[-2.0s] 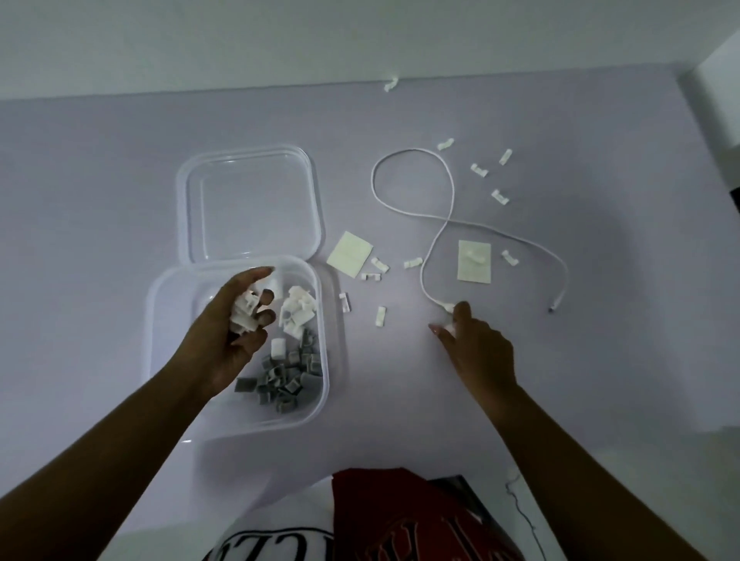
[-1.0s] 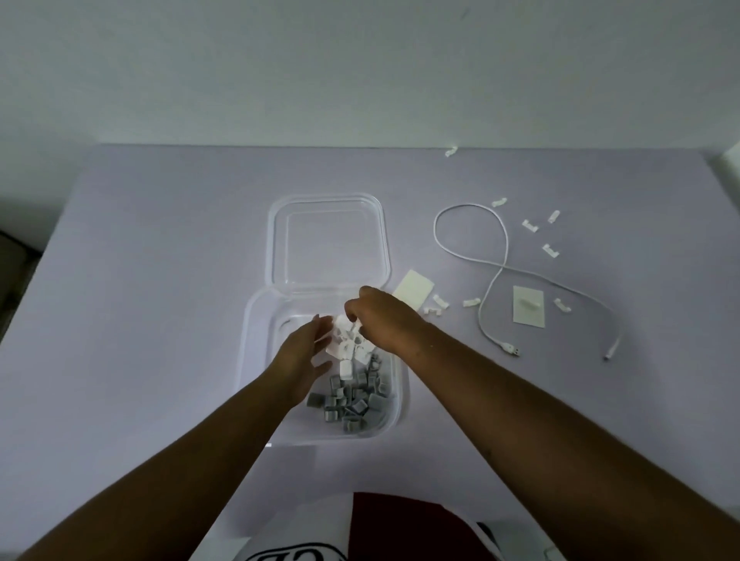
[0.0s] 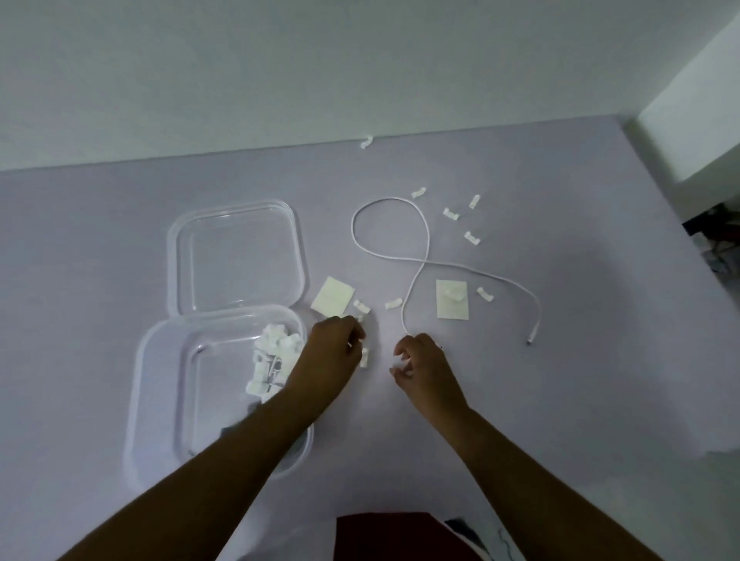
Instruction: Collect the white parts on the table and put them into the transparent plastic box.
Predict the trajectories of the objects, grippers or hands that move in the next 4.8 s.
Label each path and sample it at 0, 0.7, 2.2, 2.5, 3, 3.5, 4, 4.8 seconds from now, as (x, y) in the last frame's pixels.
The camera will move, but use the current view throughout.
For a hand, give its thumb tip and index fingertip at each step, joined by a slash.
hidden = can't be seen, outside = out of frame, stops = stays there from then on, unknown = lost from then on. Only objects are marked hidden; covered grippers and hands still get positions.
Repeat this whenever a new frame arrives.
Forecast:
small white clip: (364, 357) hidden (374, 395) (376, 382) (349, 351) hidden hidden hidden
small white clip: (361, 307) (361, 307) (371, 309) (380, 284) hidden hidden hidden hidden
bunch of white clips: hidden hidden hidden hidden hidden hidden (383, 326) (450, 308)
left hand: (356, 337)/(360, 333) (377, 361)/(367, 340) (374, 382)/(368, 379) (372, 373)/(366, 380) (342, 355)/(347, 352) (341, 332)/(318, 333) (377, 315)/(387, 329) (453, 276)/(451, 301)
right hand: (392, 369)/(395, 356) (391, 308)/(382, 292) (363, 299)/(370, 297) (378, 281)/(381, 280) (352, 293)/(367, 297) (354, 329)/(359, 316) (459, 278)/(474, 290) (475, 283)/(487, 283)

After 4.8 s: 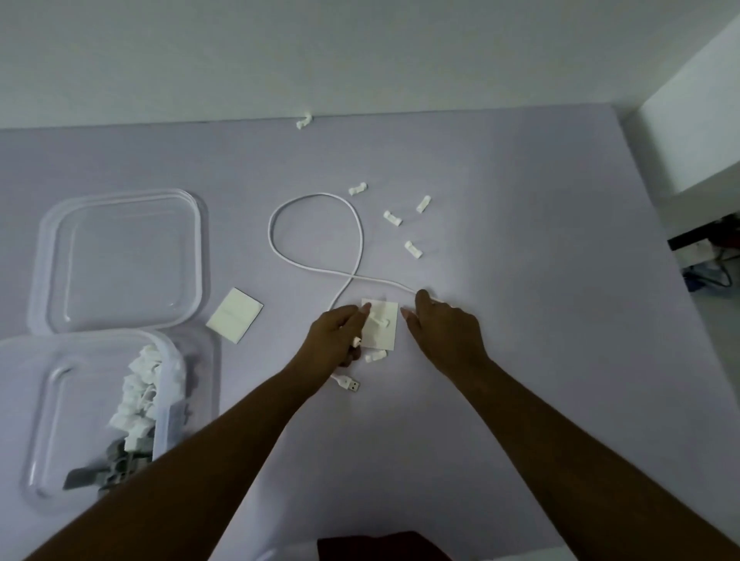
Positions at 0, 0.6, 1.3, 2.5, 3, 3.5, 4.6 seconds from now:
small white clip: (379, 320) (379, 320) (379, 320) (364, 261) hidden hidden hidden
bunch of white clips: (356, 342) (351, 338) (344, 333) hidden (345, 237) hidden (343, 173)
bunch of white clips: hidden hidden (441, 335) hidden (447, 216) hidden (432, 213)
left hand: (365, 303)/(358, 334) (396, 338)/(370, 322) (353, 305)/(362, 324) (362, 251)/(368, 272) (355, 210)/(352, 219) (411, 199)/(382, 201) (340, 140)/(350, 156)
right hand: (403, 307)/(420, 305) (408, 327)/(423, 327) (440, 305)/(436, 325) (418, 226)/(428, 246) (440, 189)/(447, 204) (420, 178)/(438, 200) (423, 186)/(429, 187)

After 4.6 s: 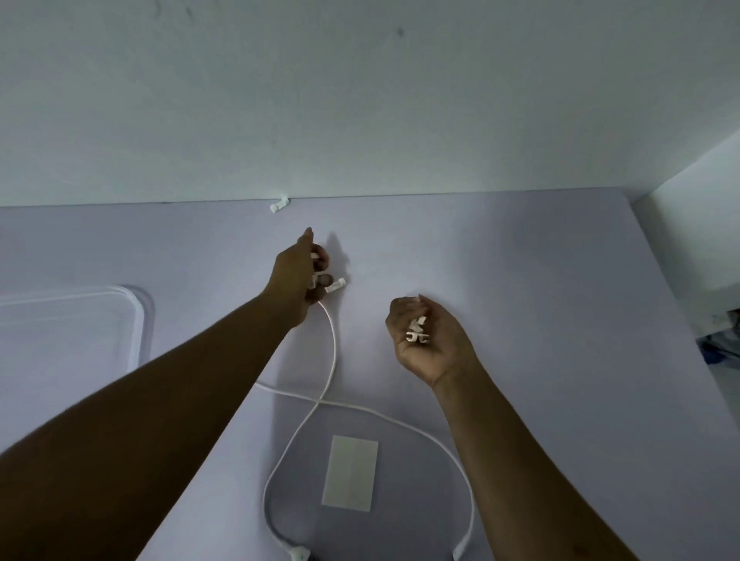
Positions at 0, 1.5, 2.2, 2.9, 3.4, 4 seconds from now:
small white clip: (280, 204) (280, 204) (290, 198) (293, 203) (295, 207) (259, 248)
bunch of white clips: (314, 275) (285, 243) hidden hidden hidden (255, 277)
bunch of white clips: (417, 331) (386, 323) (401, 360) (403, 368) (399, 370) (378, 360)
left hand: (313, 237)/(322, 259) (289, 214)/(292, 227) (289, 198)/(258, 194) (293, 202)/(273, 197) (300, 206)/(275, 203) (265, 238)/(271, 253)
right hand: (407, 296)/(415, 301) (379, 292)/(383, 296) (392, 327)/(394, 330) (397, 336)/(399, 341) (392, 338)/(394, 343) (370, 325)/(349, 329)

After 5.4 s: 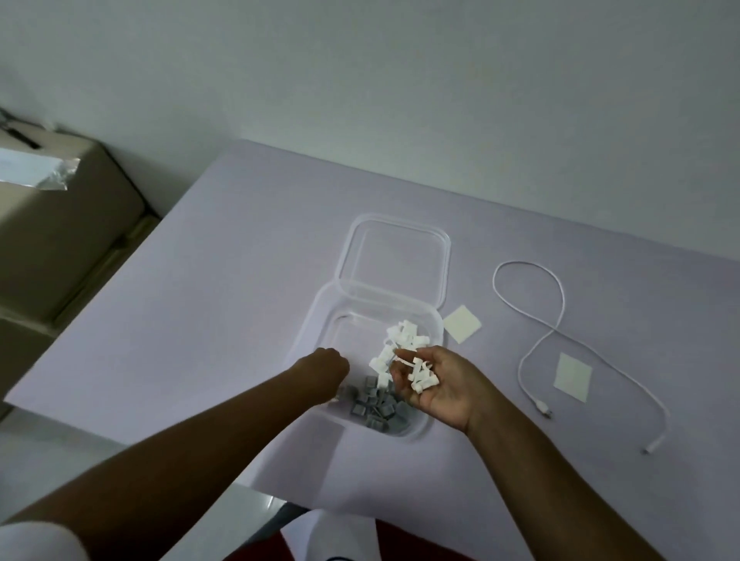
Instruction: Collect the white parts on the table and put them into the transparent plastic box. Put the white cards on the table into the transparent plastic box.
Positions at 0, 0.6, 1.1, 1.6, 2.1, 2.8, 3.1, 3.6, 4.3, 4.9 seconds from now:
white card: (461, 324) (461, 324) (461, 324) (461, 324) (465, 323) (505, 307) (496, 290) (401, 308) (340, 341) (338, 344)
white card: (572, 377) (572, 377) (572, 377) (572, 377) (573, 375) (565, 331) (526, 296) (413, 309) (342, 339) (342, 341)
bunch of white clips: (421, 375) (340, 392) (332, 391) stops
left hand: (332, 386)/(331, 374) (298, 353)/(318, 348) (327, 335)/(337, 333) (474, 307)/(467, 300) (476, 328)/(450, 298) (506, 302)/(504, 303) (504, 293)/(507, 292) (394, 307)/(392, 303) (299, 343)/(311, 333) (443, 337)/(455, 335)
right hand: (407, 355)/(390, 356) (331, 376)/(323, 383) (349, 368)/(343, 374) (530, 363)/(524, 363) (560, 379)/(608, 391) (573, 332)/(574, 336) (546, 301)/(537, 306) (418, 318)/(424, 330) (343, 352)/(357, 355) (524, 357)/(524, 368)

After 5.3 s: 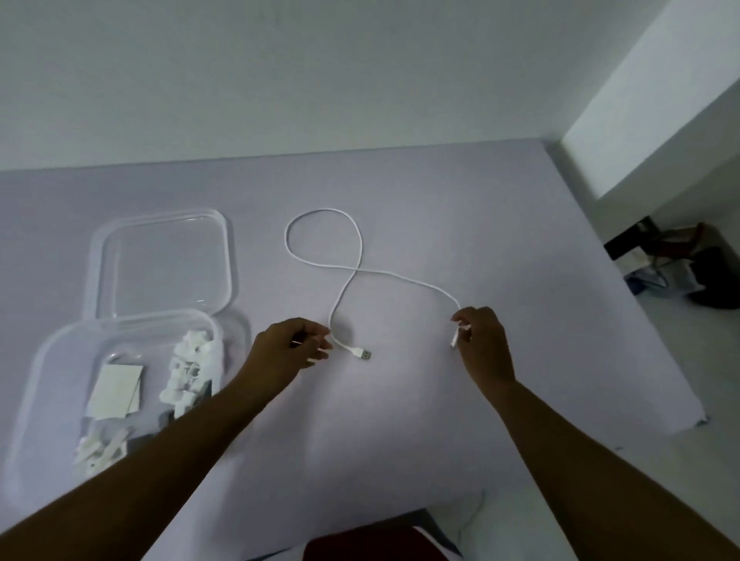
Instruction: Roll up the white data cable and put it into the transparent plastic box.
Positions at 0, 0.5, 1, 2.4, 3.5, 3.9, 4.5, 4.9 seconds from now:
white data cable: (357, 270) (349, 272) (335, 202) (371, 89) outside outside outside outside
left hand: (314, 336)/(327, 335) (312, 311)/(327, 314) (279, 123)/(286, 190) unknown
right hand: (465, 329)/(454, 321) (413, 287)/(406, 277) (302, 155)/(304, 162) outside unknown

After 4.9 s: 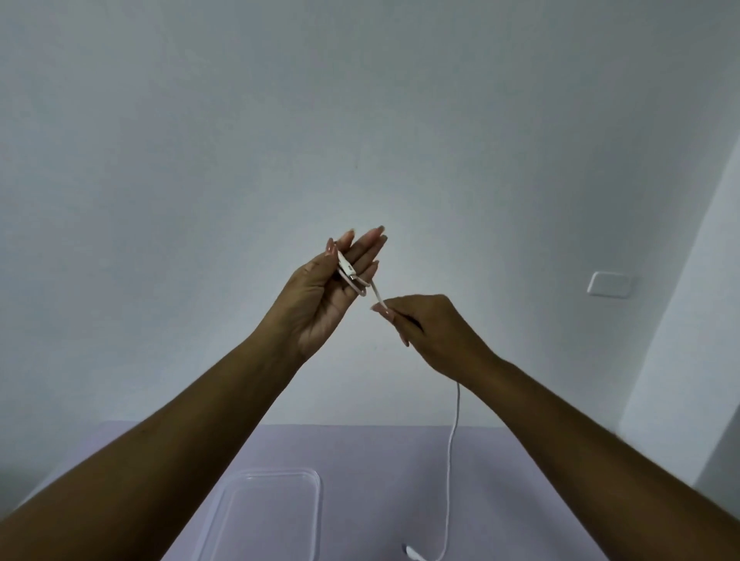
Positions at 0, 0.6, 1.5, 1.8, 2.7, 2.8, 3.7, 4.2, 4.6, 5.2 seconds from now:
white data cable: (372, 289) (377, 318) (348, 307) (377, 336) (337, 308) (342, 316) (378, 371) (379, 377) (379, 382) (368, 375)
left hand: (341, 240)/(362, 236) (370, 307)/(389, 326) (347, 281)/(364, 277) (375, 321)/(394, 341) (326, 287)/(352, 290) (331, 292)/(355, 303) (371, 331)/(387, 367) (378, 372)/(379, 371) (367, 364)/(378, 368) (350, 354)/(364, 341)
right hand: (382, 306)/(392, 331) (368, 299)/(388, 308) (373, 338)/(380, 344) (386, 298)/(398, 310) (370, 364)/(383, 366) (366, 359)/(379, 361) (387, 341)/(396, 363) (389, 348)/(399, 369) (386, 354)/(394, 376) (382, 354)/(376, 370)

